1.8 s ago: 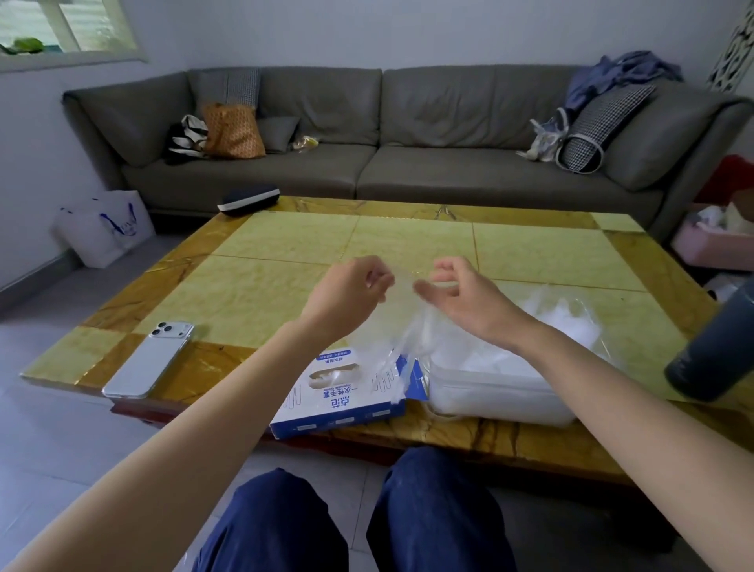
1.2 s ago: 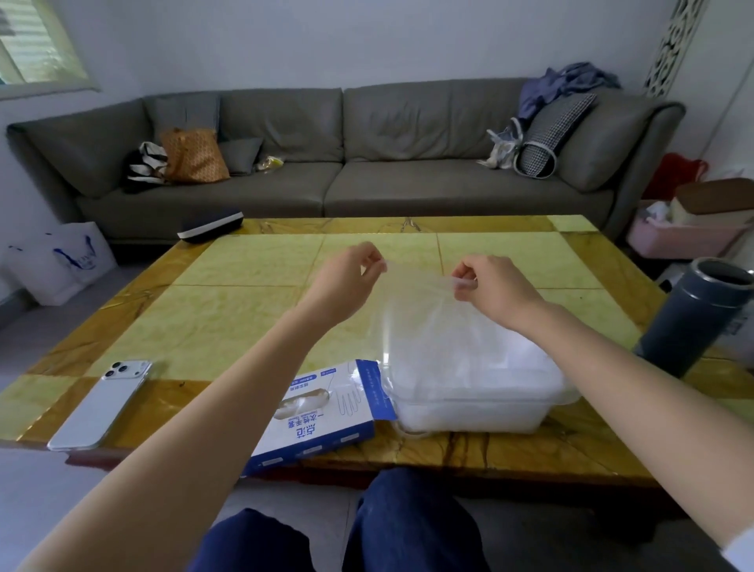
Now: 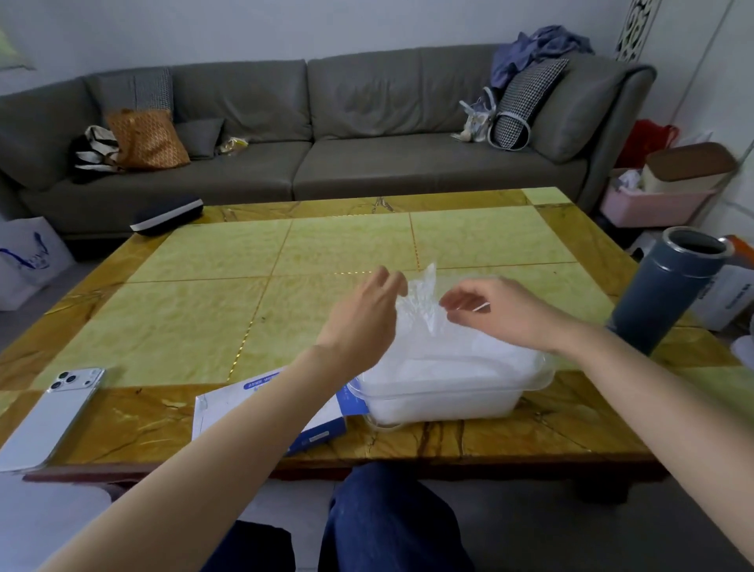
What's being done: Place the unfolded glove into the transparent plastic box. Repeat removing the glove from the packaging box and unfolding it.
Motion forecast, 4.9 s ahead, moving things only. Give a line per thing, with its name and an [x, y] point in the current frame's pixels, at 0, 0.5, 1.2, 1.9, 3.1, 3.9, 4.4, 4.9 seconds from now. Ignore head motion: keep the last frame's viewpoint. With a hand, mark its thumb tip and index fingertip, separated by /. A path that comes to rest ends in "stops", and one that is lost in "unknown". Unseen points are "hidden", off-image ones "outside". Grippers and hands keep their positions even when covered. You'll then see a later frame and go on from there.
clear disposable plastic glove: [422, 314] [438, 349] hidden hidden hidden hidden hidden hidden
clear disposable plastic glove: hidden hidden hidden hidden [281, 392] [264, 402] [271, 401] [262, 394]
blue and white glove packaging box: [280, 413] [280, 413] [280, 413] [273, 418] [269, 422] stops
left hand: [380, 295]/[403, 280] [402, 373]/[419, 342] [361, 314]/[369, 288] [267, 429]/[257, 390] [265, 434]/[264, 403] [260, 398]/[255, 390] [241, 405]/[244, 412] [241, 380]/[251, 378]
right hand: [443, 314]/[432, 300] [470, 354]/[434, 335] [396, 298]/[379, 287] [274, 402]/[275, 398] [308, 357]/[303, 372] [269, 384]/[282, 405] [286, 369]/[293, 380] [272, 369]/[278, 373]

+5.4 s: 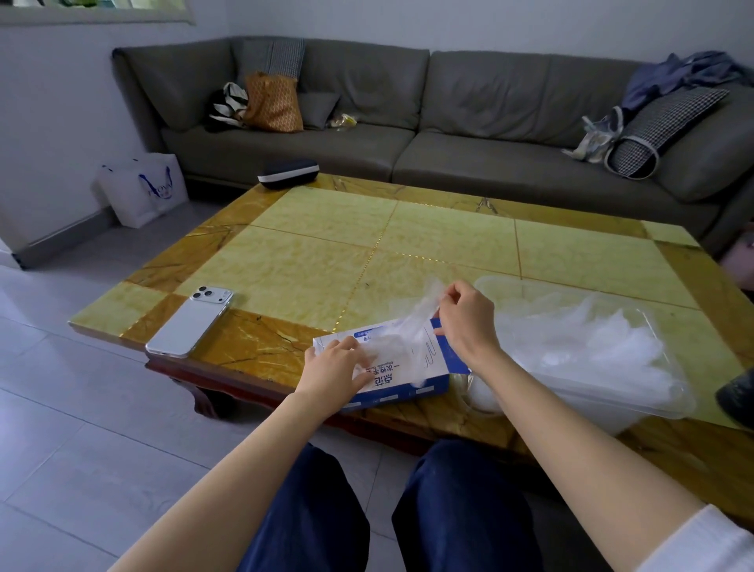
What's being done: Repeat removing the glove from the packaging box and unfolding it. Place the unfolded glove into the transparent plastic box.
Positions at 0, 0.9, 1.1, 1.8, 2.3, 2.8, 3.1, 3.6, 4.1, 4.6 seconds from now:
clear disposable plastic glove: [408, 329] [458, 291] [451, 303] [478, 288] [577, 264] [565, 319] [549, 338] [537, 358] hidden hidden
clear disposable plastic glove: hidden hidden hidden [400, 351] hidden hidden hidden hidden hidden [385, 357]
left hand: [375, 367]/[368, 359] [432, 307]/[418, 248] [448, 290]/[448, 283] [509, 254]/[511, 252] [534, 277]/[556, 269] [497, 326]/[513, 342] [526, 346]/[527, 334] [487, 370]/[509, 348] [517, 323]/[506, 309] [362, 343]/[372, 340]
right hand: [453, 297]/[441, 306] [503, 248]/[491, 267] [514, 251]/[501, 277] [526, 284]/[530, 275] [645, 283]/[614, 279] [585, 372]/[546, 332] [556, 358]/[535, 337] [568, 384]/[540, 346] [553, 328]/[538, 314] [387, 369]/[385, 337]

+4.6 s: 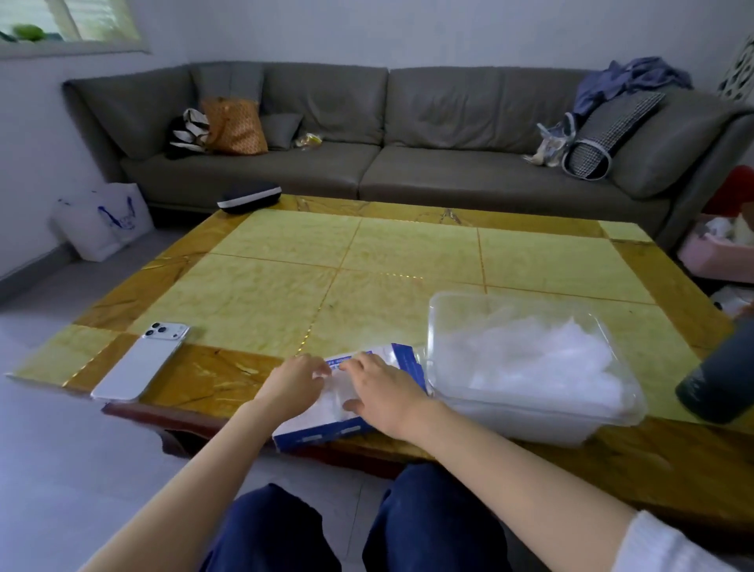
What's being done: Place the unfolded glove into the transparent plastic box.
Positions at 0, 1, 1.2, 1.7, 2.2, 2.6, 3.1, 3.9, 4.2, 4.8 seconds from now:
clear disposable plastic glove: [335, 389] [384, 345] [415, 329] [449, 326] [454, 317] [468, 320] [489, 332] [506, 335] [524, 289] [522, 336]
left hand: [320, 371]/[332, 367] [348, 389]/[345, 335] [421, 376]/[405, 304] [437, 320]/[428, 319] [457, 302]/[447, 306] [430, 303]/[426, 311] [493, 350]/[472, 295] [481, 303]/[486, 300] [496, 249]/[495, 250] [464, 351]/[476, 360]
right hand: [344, 398]/[342, 364] [431, 264]/[424, 271] [445, 256]/[443, 263] [484, 264]/[488, 263] [459, 306]/[453, 313] [497, 308]/[498, 319] [514, 308]/[512, 316] [514, 312]/[510, 316] [555, 256]/[550, 248] [540, 369]/[514, 367]

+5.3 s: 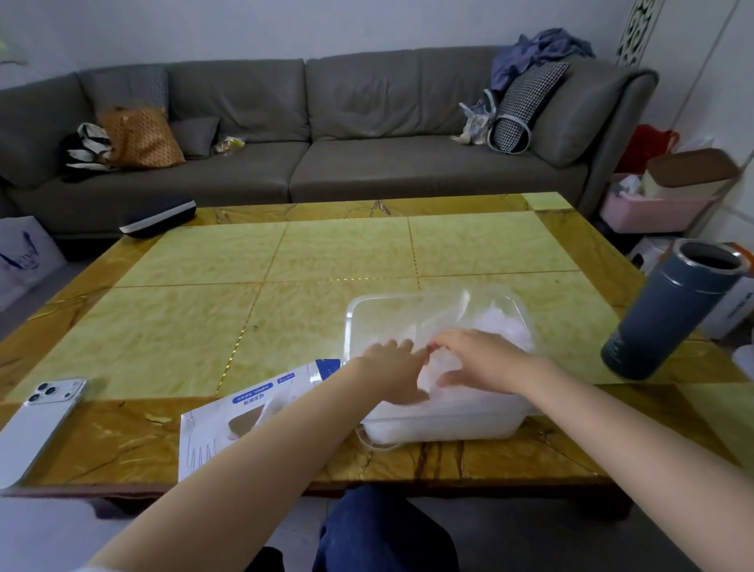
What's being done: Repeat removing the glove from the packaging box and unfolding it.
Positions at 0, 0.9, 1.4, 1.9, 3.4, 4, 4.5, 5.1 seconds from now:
clear disposable plastic glove: hidden hidden hidden [260, 412] [243, 380] [272, 348] [330, 293] [342, 336]
blue and white glove packaging box: [257, 425] [257, 425] [249, 441] [252, 440] [250, 440] [250, 440] [256, 435] [259, 433]
left hand: [426, 386]/[425, 352] [405, 355]/[415, 325] [229, 417]/[244, 393] [251, 447]/[246, 403] [209, 374]/[204, 382] [188, 382]/[197, 381] [248, 414]/[255, 429] [332, 331]/[343, 339]
right hand: [434, 374]/[422, 347] [423, 337]/[413, 331] [270, 416]/[238, 392] [285, 374]/[289, 379] [273, 346]/[269, 351] [305, 311]/[314, 323] [362, 261]/[363, 272] [329, 279]/[338, 297]

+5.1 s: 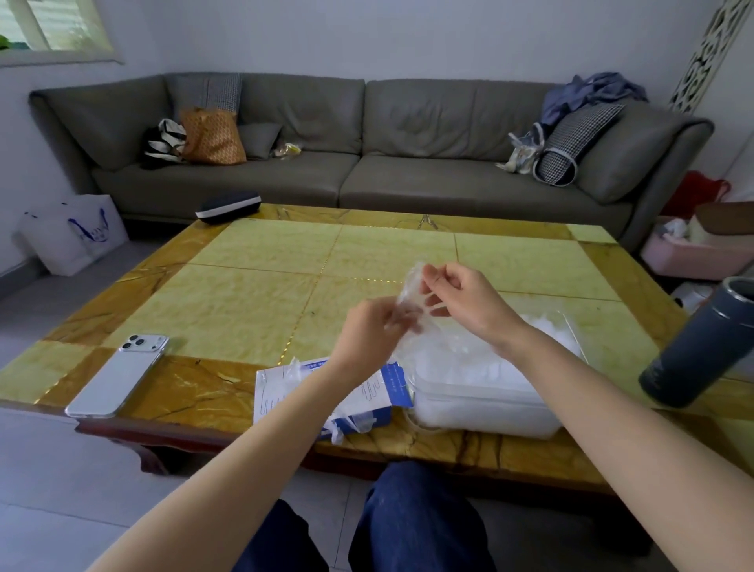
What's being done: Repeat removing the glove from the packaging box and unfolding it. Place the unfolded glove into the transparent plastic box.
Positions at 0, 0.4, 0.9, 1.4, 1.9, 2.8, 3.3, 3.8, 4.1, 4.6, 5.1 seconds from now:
clear disposable plastic glove: [418, 318] [412, 313] [427, 335] [439, 340] [513, 247] [481, 357] [479, 366] hidden hidden hidden hidden
clear disposable plastic glove: [330, 413] [330, 413] [330, 413] [330, 413] [330, 413] [330, 413] [330, 413] [330, 413] [312, 404] [326, 372] [364, 339]
left hand: [408, 313]/[415, 322] [388, 300]/[413, 311] [387, 269]/[397, 269] [451, 304]/[455, 306] [465, 229]/[476, 233] [453, 384]/[463, 357] [450, 384]/[458, 360] [334, 330]/[351, 316] [294, 399]/[307, 382] [300, 387]/[306, 376] [303, 362]/[298, 330]
right hand: [417, 267]/[419, 285] [429, 283]/[421, 297] [447, 281]/[439, 303] [441, 328]/[432, 263] [561, 256]/[554, 234] [500, 383]/[480, 359] [506, 380]/[487, 365] [377, 333]/[366, 328] [339, 409]/[334, 393] [374, 350]/[370, 355] [417, 288]/[419, 308]

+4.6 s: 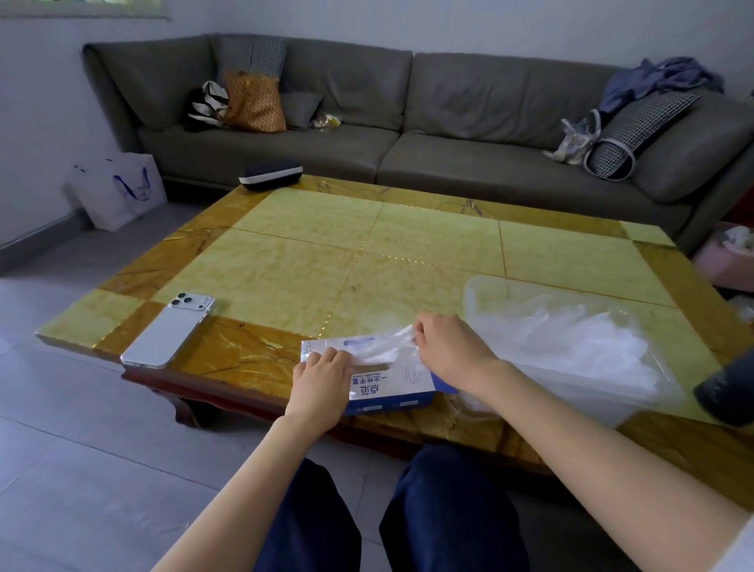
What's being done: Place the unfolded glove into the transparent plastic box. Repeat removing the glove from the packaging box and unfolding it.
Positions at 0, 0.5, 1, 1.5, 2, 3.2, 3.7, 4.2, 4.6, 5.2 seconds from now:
clear disposable plastic glove: [383, 348] [432, 319] [463, 306] [445, 309] [466, 319] [504, 305] [638, 220] [555, 320] [541, 348] [540, 353]
blue and white glove packaging box: [370, 375] [371, 379] [378, 379] [378, 379] [374, 375] [390, 376] stops
left hand: [345, 360]/[349, 350] [352, 336]/[349, 304] [422, 336]/[416, 320] [413, 284]/[407, 293] [395, 385]/[389, 353] [460, 296]/[458, 292] [565, 210]/[572, 204] [477, 306]/[503, 325] [499, 377]/[502, 344] [487, 364]/[492, 353]
right hand: [425, 331]/[420, 336] [482, 272]/[480, 293] [508, 298]/[504, 319] [478, 279]/[485, 248] [476, 284]/[483, 307] [527, 281]/[528, 293] [701, 212]/[663, 198] [546, 353]/[536, 355] [543, 376]/[531, 349] [573, 371]/[543, 354]

